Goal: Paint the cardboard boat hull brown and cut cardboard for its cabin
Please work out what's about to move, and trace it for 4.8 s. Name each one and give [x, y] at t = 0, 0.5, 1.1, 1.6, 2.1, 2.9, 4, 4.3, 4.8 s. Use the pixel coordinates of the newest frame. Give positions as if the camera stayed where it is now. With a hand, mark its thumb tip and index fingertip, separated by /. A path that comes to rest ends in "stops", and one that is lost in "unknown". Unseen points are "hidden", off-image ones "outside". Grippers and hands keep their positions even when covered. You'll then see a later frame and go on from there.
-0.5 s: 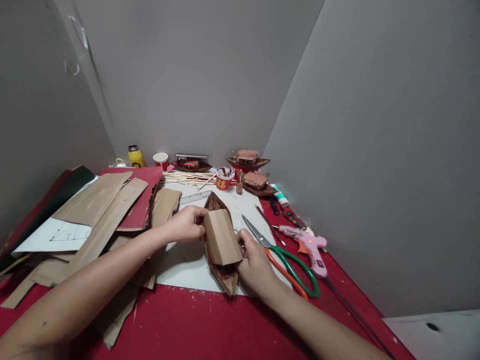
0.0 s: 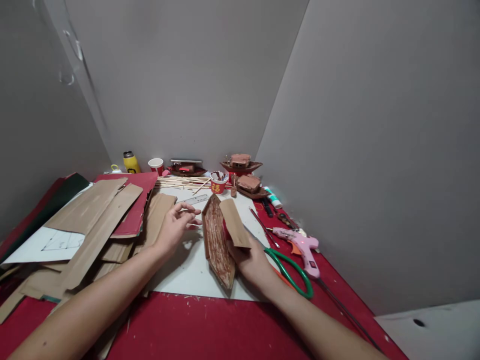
brown cardboard boat hull: [217, 245] [215, 247] [212, 255] [213, 257] [215, 260] [216, 256] [218, 253] [214, 247] [214, 254]
folded cardboard cabin piece: [233, 224] [236, 230] [230, 246] [220, 249] [217, 255] [217, 249] [220, 246] [219, 238] [217, 246]
left hand: [198, 214]/[194, 211] [202, 219]/[224, 224] [205, 222]/[226, 229] [206, 224]/[223, 228] [209, 227]/[222, 227] [225, 246]/[228, 231] [225, 244]/[224, 238] [219, 237]/[222, 236] [223, 237]/[222, 233]
right hand: [225, 239]/[224, 232] [222, 242]/[220, 227] [220, 266]/[226, 222] [212, 268]/[212, 231] [209, 264]/[206, 225] [202, 267]/[217, 216] [222, 232]/[225, 209] [213, 264]/[236, 204] [210, 275]/[220, 213]

